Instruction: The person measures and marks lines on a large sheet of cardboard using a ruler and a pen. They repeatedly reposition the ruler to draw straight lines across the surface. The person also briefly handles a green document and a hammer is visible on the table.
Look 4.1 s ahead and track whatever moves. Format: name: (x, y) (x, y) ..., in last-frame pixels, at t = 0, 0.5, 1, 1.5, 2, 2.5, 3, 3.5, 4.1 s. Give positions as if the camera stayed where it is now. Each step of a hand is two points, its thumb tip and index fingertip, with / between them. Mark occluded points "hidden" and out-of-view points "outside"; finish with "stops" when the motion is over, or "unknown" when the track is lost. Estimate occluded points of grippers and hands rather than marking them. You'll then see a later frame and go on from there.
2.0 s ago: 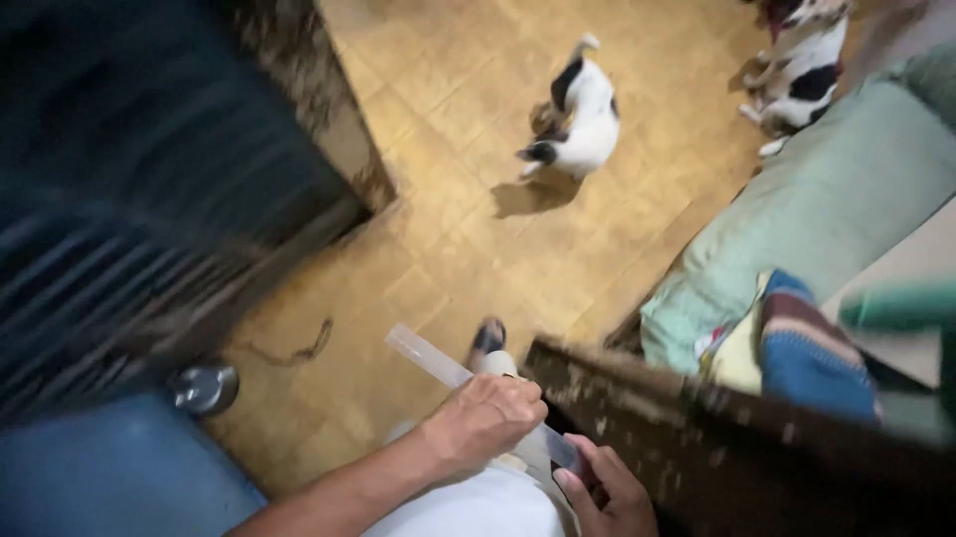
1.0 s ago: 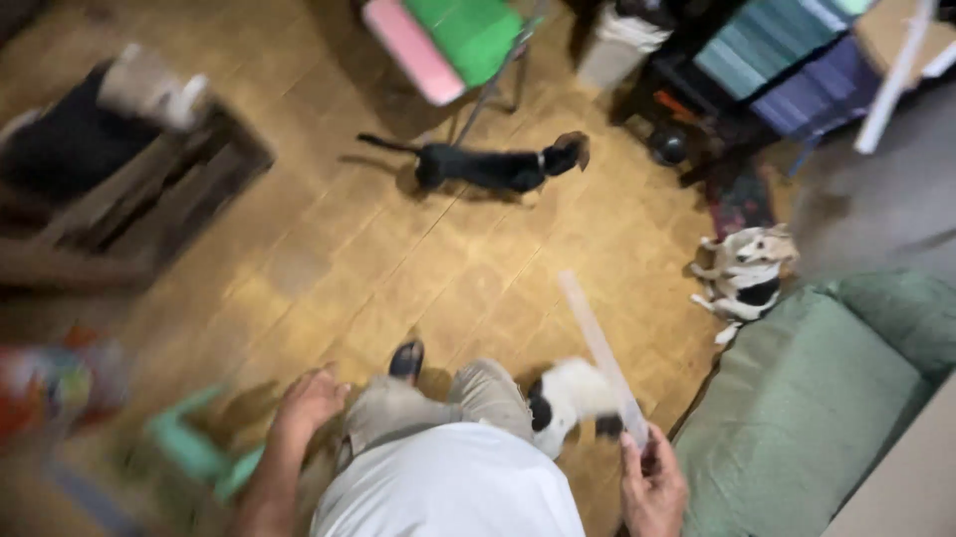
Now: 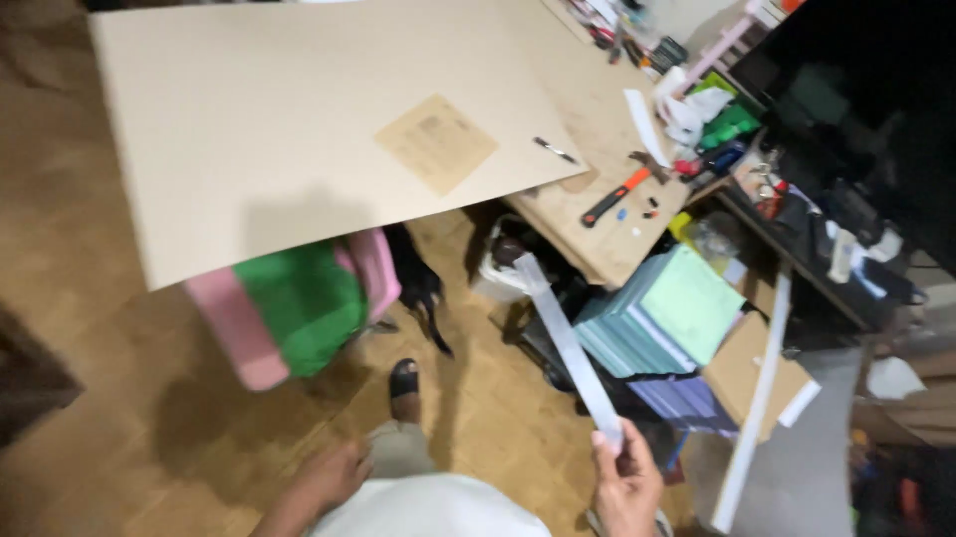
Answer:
clear plastic ruler: (569, 351) (546, 208) (548, 133) (528, 105) stops
left hand: (367, 461)/(362, 466) (502, 193)/(494, 174) (491, 124)/(486, 131) (508, 115)/(503, 102) (495, 113)/(482, 115) (520, 118)/(514, 99) (518, 123)/(512, 106) stops
right hand: (598, 434)/(611, 416) (595, 260)/(598, 252) (605, 128)/(601, 125) (573, 84)/(577, 87) (568, 79)/(571, 83) stops

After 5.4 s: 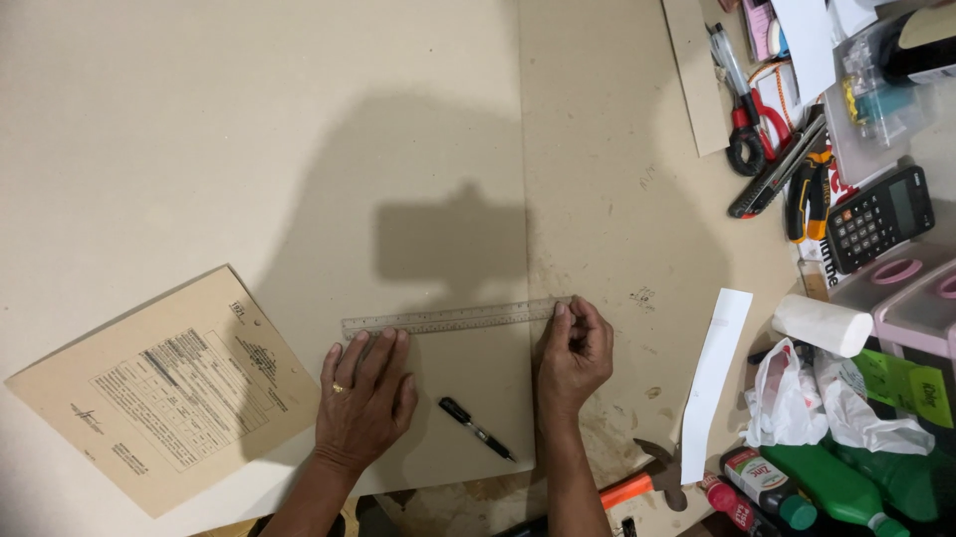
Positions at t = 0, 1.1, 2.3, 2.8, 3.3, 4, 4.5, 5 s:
clear plastic ruler: (456, 318) (449, 330) (429, 339) (441, 331) (468, 352) (270, 356) (255, 352) (253, 351)
black pen: (476, 428) (476, 428) (356, 318) (589, 333) (615, 387) (425, 359) (421, 371) (400, 374)
tan printed document: (170, 388) (170, 388) (170, 388) (170, 388) (156, 408) (263, 498) stops
left hand: (406, 376)/(403, 337) (400, 391)/(394, 351) (381, 394)/(375, 374) (380, 393)/(369, 349) (55, 402)/(42, 386) (262, 418)/(224, 374) (255, 407)/(214, 364) (253, 407)/(215, 363)
right hand: (563, 310)/(577, 299) (484, 457)/(477, 421) (308, 344)/(311, 333) (570, 320)/(573, 301) (576, 358)/(587, 349) (397, 334)/(406, 324) (396, 342)/(399, 331) (370, 352)/(376, 337)

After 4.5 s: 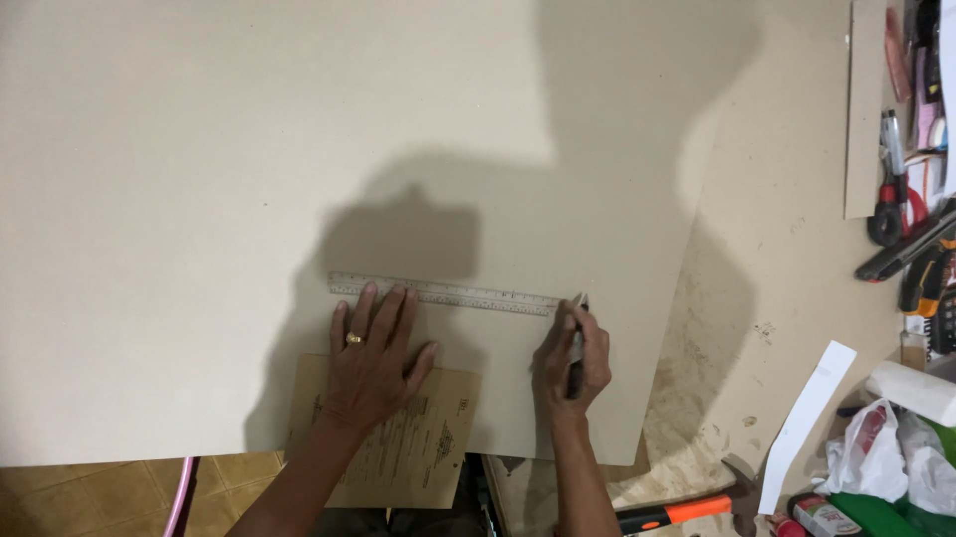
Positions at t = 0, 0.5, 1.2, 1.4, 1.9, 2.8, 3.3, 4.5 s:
clear plastic ruler: (447, 295) (445, 294) (442, 295) (453, 296) (433, 303) (400, 298) (254, 294) (227, 286)
black pen: (578, 348) (558, 345) (557, 347) (569, 346) (359, 268) (483, 268) (394, 343) (379, 338)
left hand: (432, 344)/(416, 297) (430, 344)/(418, 296) (429, 347)/(418, 298) (423, 346)/(405, 298) (401, 353)/(393, 308) (395, 348)/(382, 297) (239, 349)/(200, 296) (211, 332)/(182, 291)
right hand: (569, 315)/(577, 306) (541, 320)/(556, 306) (544, 319)/(558, 306) (561, 325)/(572, 304) (328, 278)/(322, 267) (448, 257)/(450, 246) (389, 326)/(384, 309) (371, 318)/(363, 303)

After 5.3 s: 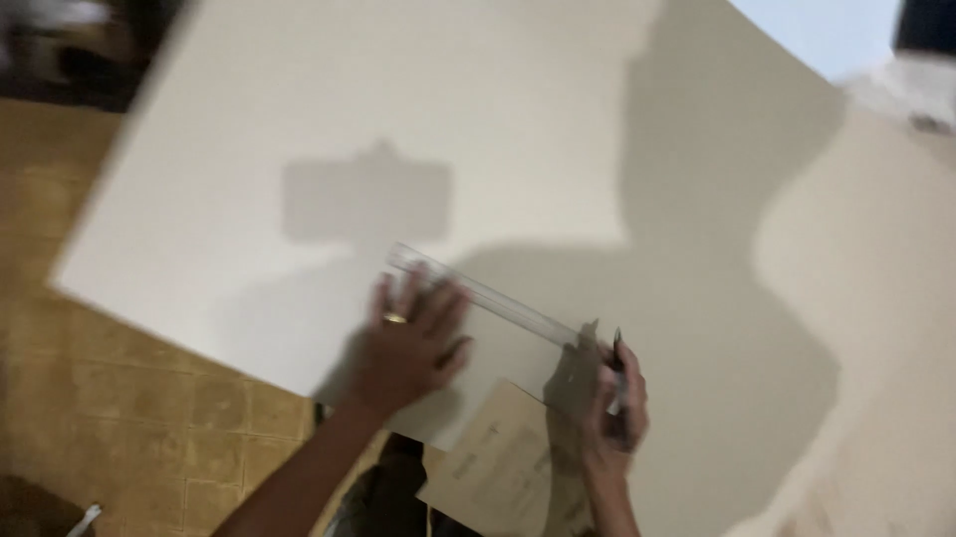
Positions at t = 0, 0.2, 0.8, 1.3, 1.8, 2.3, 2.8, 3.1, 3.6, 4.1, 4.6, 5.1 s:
clear plastic ruler: (487, 298) (469, 299) (510, 317) (514, 317) (422, 275) (319, 237) (300, 225) (305, 219) (310, 220) (307, 220) (310, 228) (274, 214)
black pen: (620, 388) (553, 324) (437, 252) (434, 253) (574, 373) (438, 351) (407, 344) (423, 339) (430, 337) (427, 338) (469, 334) (212, 111)
left hand: (469, 345)/(464, 292) (465, 352)/(461, 297) (462, 349)/(465, 302) (461, 349)/(464, 304) (404, 322)/(399, 261) (306, 284)/(286, 219) (304, 282)/(283, 207) (303, 278)/(276, 205) (306, 279)/(299, 221) (306, 278)/(300, 220) (314, 285)/(309, 218) (303, 284)/(304, 233)
right hand: (602, 373)/(605, 349) (519, 314)/(506, 299) (405, 247)/(402, 238) (399, 251)/(397, 246) (547, 338)/(555, 317) (427, 337)/(432, 308) (396, 330)/(396, 300) (413, 326)/(414, 296) (422, 322)/(421, 295) (420, 323)/(416, 297) (440, 310)/(443, 289) (168, 128)/(203, 129)

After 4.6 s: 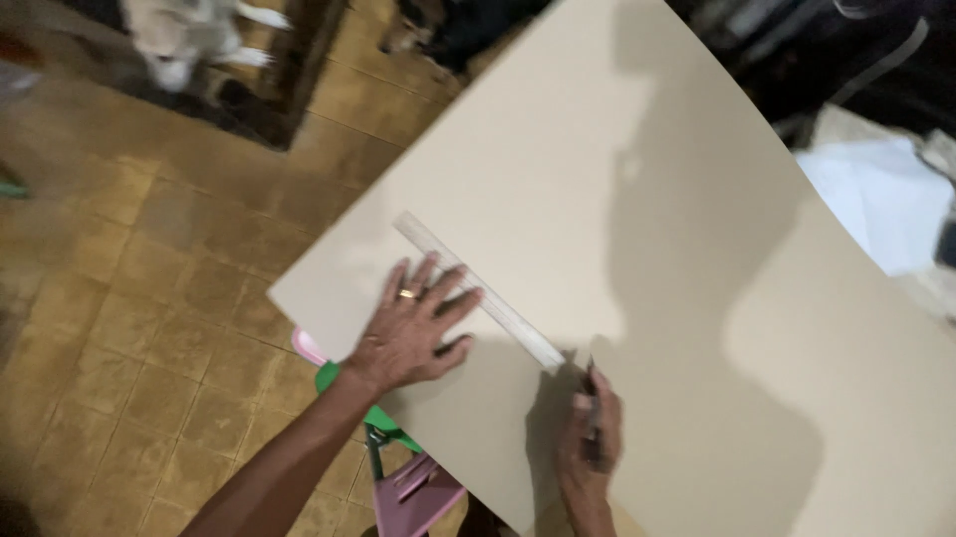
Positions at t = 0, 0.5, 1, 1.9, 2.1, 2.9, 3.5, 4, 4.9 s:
clear plastic ruler: (481, 292) (456, 275) (449, 265) (519, 337) (537, 353) (572, 375) outside outside outside
black pen: (592, 412) (457, 194) (433, 178) (667, 421) (669, 468) (654, 441) outside outside outside
tan printed document: (582, 534) (582, 534) (582, 534) (582, 534) (582, 534) (582, 534) (626, 510) (652, 526) (652, 526)
left hand: (472, 340)/(482, 284) (468, 338)/(474, 295) (467, 338)/(480, 292) (509, 389)/(523, 349) (522, 391)/(536, 360) outside/(608, 529) outside/(639, 532) outside outside
right hand: (567, 385)/(570, 366) (428, 200)/(431, 200) (406, 189)/(420, 197) (639, 433)/(643, 411) (647, 467)/(663, 450) (653, 455)/(649, 450) outside outside outside

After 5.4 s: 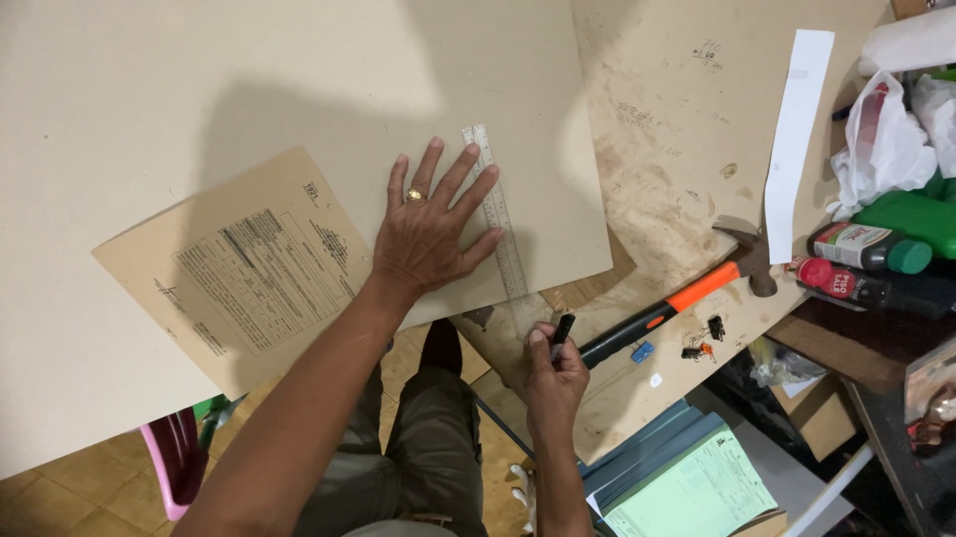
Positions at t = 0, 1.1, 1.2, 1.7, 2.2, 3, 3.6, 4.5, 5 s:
clear plastic ruler: (502, 234) (502, 232) (503, 231) (510, 235) (504, 233) (513, 229) (558, 214) (465, 243) (449, 247)
black pen: (560, 337) (561, 339) (561, 339) (561, 337) (558, 338) (572, 335) (606, 319) (520, 339) (514, 343)
left hand: (504, 230)/(495, 168) (504, 252)/(494, 171) (503, 254)/(494, 170) (509, 248)/(503, 168) (506, 251)/(498, 168) (519, 245)/(510, 162) (559, 227)/(565, 150) (464, 255)/(461, 175) (449, 261)/(434, 184)
right hand: (538, 335)/(534, 339) (539, 335)/(532, 346) (539, 336)/(534, 349) (540, 334)/(536, 333) (538, 335)/(532, 329) (551, 332)/(547, 325) (585, 319)/(582, 317) (500, 342)/(495, 348) (490, 348)/(486, 351)

